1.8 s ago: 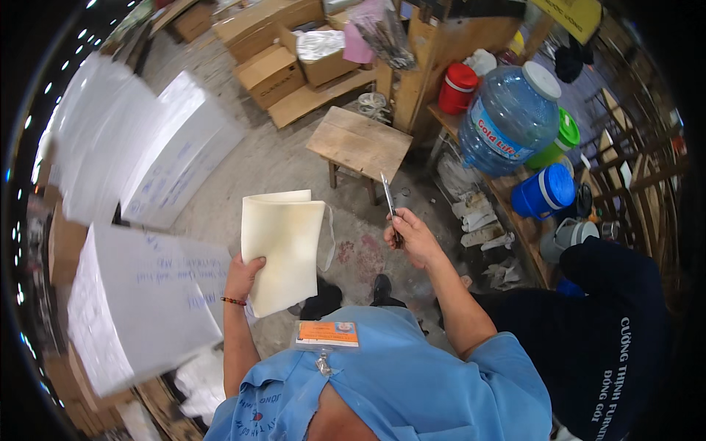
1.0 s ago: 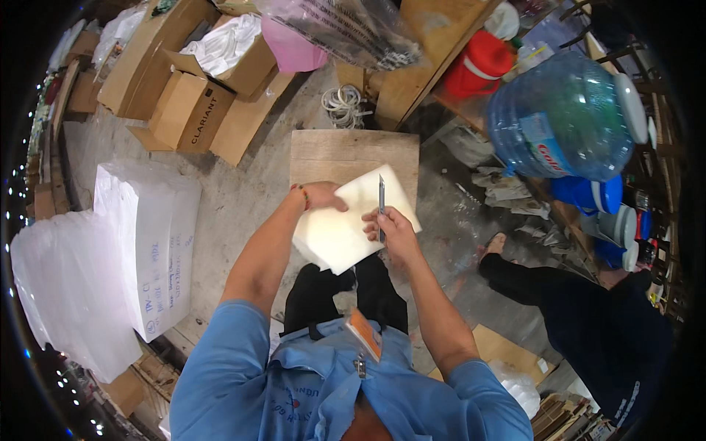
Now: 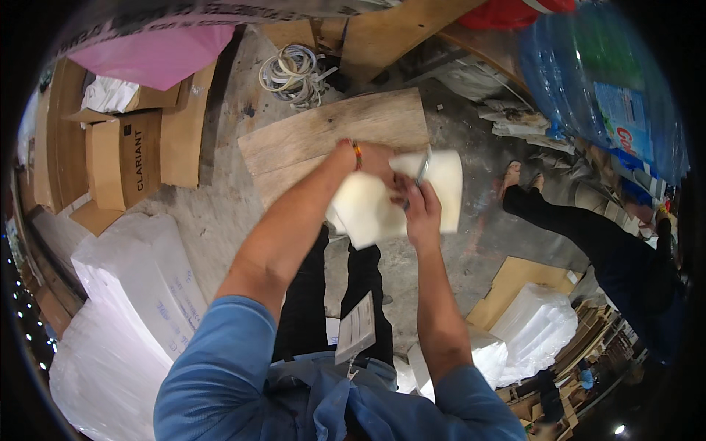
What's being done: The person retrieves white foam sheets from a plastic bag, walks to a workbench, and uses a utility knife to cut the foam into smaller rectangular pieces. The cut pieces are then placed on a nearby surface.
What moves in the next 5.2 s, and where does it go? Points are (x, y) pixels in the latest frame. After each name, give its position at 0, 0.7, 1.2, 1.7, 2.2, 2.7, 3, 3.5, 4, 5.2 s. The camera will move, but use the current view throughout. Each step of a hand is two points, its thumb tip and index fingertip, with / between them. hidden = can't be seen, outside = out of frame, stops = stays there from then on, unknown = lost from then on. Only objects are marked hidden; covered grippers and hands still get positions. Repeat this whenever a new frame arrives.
white foam sheet with a dark spot: (397, 201) (403, 161) (409, 161) stops
metal utility knife: (420, 174) (385, 135) (382, 136) (380, 133) (380, 135) (377, 135) (378, 149) stops
left hand: (392, 192)/(388, 179) (372, 155)/(371, 133) (370, 161)/(395, 132) (369, 159)/(394, 131) (370, 162)/(395, 132) (369, 156)/(394, 128) stops
right hand: (412, 190)/(404, 179) (385, 154)/(389, 140) (375, 159)/(388, 140) (375, 158)/(384, 141) (375, 162)/(384, 139) (378, 161)/(381, 149) (377, 167)/(383, 156) (380, 172)/(383, 165) (381, 164)/(384, 167) (375, 182)/(380, 154)

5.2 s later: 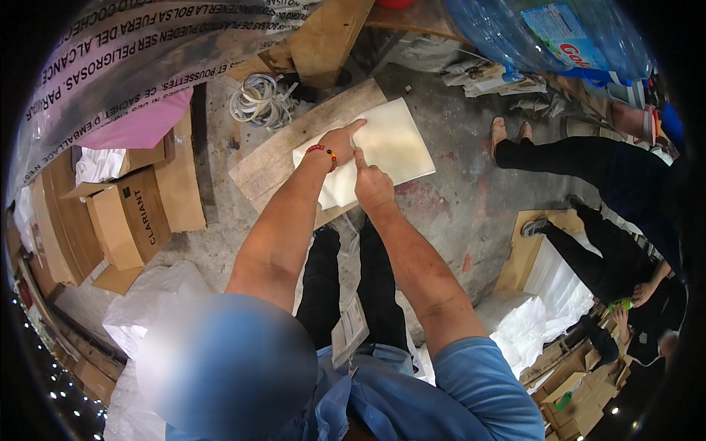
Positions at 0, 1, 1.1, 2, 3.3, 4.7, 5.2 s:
white foam sheet with a dark spot: (390, 143) (389, 149) (389, 150) (388, 147) (378, 120) (370, 110) (369, 111)
metal utility knife: (355, 149) (364, 170) (364, 170) (371, 187) (332, 149) (349, 144) (350, 148)
left hand: (350, 150)/(363, 120) (363, 156)/(363, 124) (363, 155)/(362, 123) (362, 150)/(361, 120) (352, 157)/(336, 127) (342, 151)/(346, 131) (342, 147)/(347, 126)
right hand: (362, 175)/(360, 149) (369, 196)/(368, 168) (370, 195)/(368, 168) (376, 212)/(375, 187) (350, 170)/(344, 145) (355, 163)/(354, 142) (358, 173)/(356, 151)

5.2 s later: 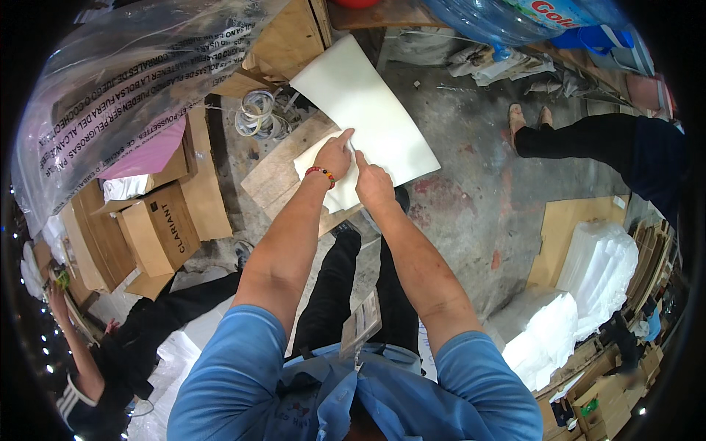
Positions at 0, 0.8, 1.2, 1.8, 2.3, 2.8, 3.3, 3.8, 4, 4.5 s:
white foam sheet with a dark spot: (370, 112) (367, 112) (368, 114) (369, 110) (363, 112) (348, 140) (305, 186) (418, 170) (458, 153) (662, 169)
white foam piece with a ragged edge: hidden hidden hidden (340, 188) (337, 181) (324, 218) (312, 275) (424, 259) (451, 254) (563, 220)
metal utility knife: (354, 151) (369, 175) (377, 188) (433, 243) (470, 236) (536, 237) (650, 156) (669, 159) (670, 172) hidden
left hand: (346, 150)/(350, 129) (346, 148)/(350, 128) (345, 148)/(350, 128) (348, 137)/(336, 119) (355, 132)/(329, 126) (339, 166)/(324, 154) (300, 222)/(292, 215) (413, 204)/(397, 207) (456, 188)/(435, 191) (631, 220)/(642, 206)
right hand: (363, 175)/(361, 153) (378, 199)/(376, 177) (385, 218)/(384, 192) (430, 253)/(429, 249) (466, 255)/(462, 241) (524, 261)/(523, 245) (643, 175)/(638, 161) (663, 175)/(659, 166) (662, 190)/(658, 185) (653, 188)/(641, 148)

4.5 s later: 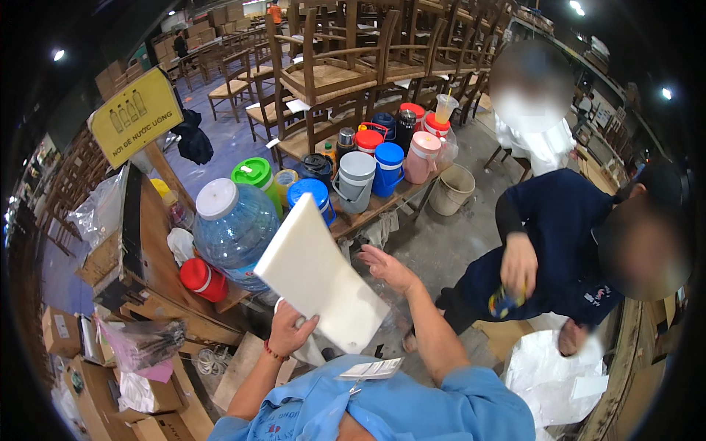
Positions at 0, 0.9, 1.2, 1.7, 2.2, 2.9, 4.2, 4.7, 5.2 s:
white foam sheet with a dark spot: (320, 276) (463, 214) (505, 216) (570, 272) (570, 207) (577, 173) (570, 135) (543, 111) (546, 119)
white foam piece with a ragged edge: (341, 341) (419, 234) (459, 223) (505, 185) (543, 172) (577, 177) (586, 155) (579, 140) (573, 131)
left hand: (315, 319)/(313, 309) (443, 227)/(441, 225) (483, 219)/(480, 219) (513, 178)/(510, 181) (541, 161)/(540, 165) (573, 176)/(572, 178) (569, 134)/(567, 134) (545, 114)/(543, 115) (544, 116)/(541, 116)
right hand: (371, 267)/(365, 251) (481, 210)/(473, 212) (516, 215)/(513, 218) (580, 270)/(580, 278) (570, 206)/(569, 210) (583, 176)/(585, 174) (592, 152)/(592, 153) (584, 137)/(583, 138) (575, 129)/(574, 130)

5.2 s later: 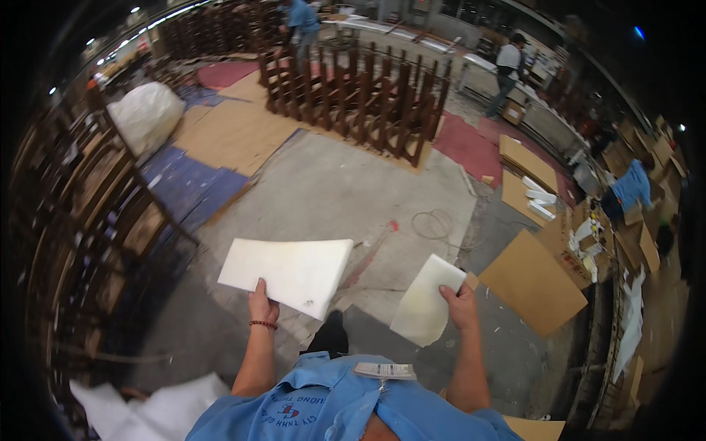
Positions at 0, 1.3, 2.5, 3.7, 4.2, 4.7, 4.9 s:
white foam sheet with a dark spot: (287, 272) (443, 106) (480, 98) (478, 79) (483, 67) (467, 58) (460, 59)
white foam piece with a ragged edge: (427, 301) (487, 140) (499, 102) (481, 83) (477, 69) (468, 61) (462, 57)
left hand: (260, 279)/(258, 272) (437, 102)/(432, 91) (501, 99)/(498, 103) (487, 81)/(485, 82) (480, 65)/(477, 67) (465, 56)/(464, 58) (458, 52)/(458, 55)
right hand: (443, 286)/(444, 279) (494, 136)/(498, 135) (516, 98)/(521, 98) (489, 78)/(489, 81) (511, 133)/(516, 138) (472, 64)/(471, 67) (465, 62)/(463, 64)

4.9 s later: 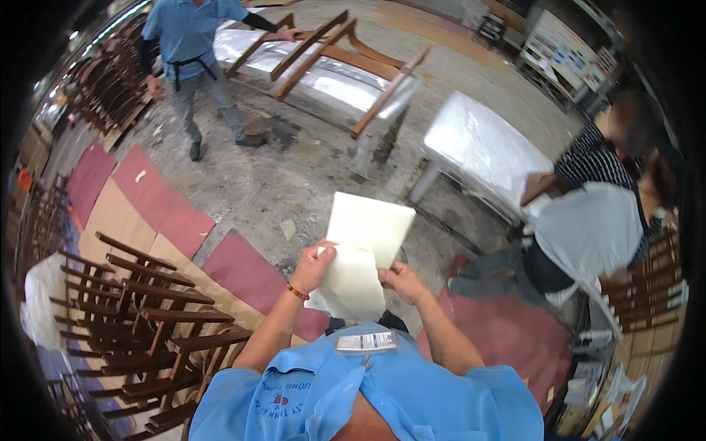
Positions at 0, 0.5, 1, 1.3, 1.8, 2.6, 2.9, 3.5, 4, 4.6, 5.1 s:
white foam sheet with a dark spot: (371, 229) (362, 150) (282, 115) (276, 82) (240, 67) (223, 36) (219, 24) (208, 45) (208, 47) (208, 41) (195, 28)
white foam piece with a ragged edge: (351, 284) (280, 171) (212, 168) (207, 122) (163, 96) (145, 77) (139, 74) (162, 59) (171, 52) (171, 49) (176, 44)
left hand: (336, 249)/(344, 253) (251, 164)/(256, 169) (186, 170)/(192, 174) (193, 119)/(194, 125) (149, 95)/(151, 100) (133, 79)/(135, 83) (132, 72)/(130, 75) (172, 47)/(172, 50) (183, 43)/(184, 43) (183, 40)/(184, 41) (184, 35)/(186, 36)
right hand: (379, 273)/(375, 264) (369, 163)/(369, 162) (291, 114)/(292, 113) (283, 75)/(285, 77) (250, 55)/(250, 59) (224, 33)/(223, 35) (214, 27)/(219, 25) (210, 39)/(216, 39) (210, 49)/(212, 51) (202, 49)/(200, 50) (185, 39)/(188, 41)

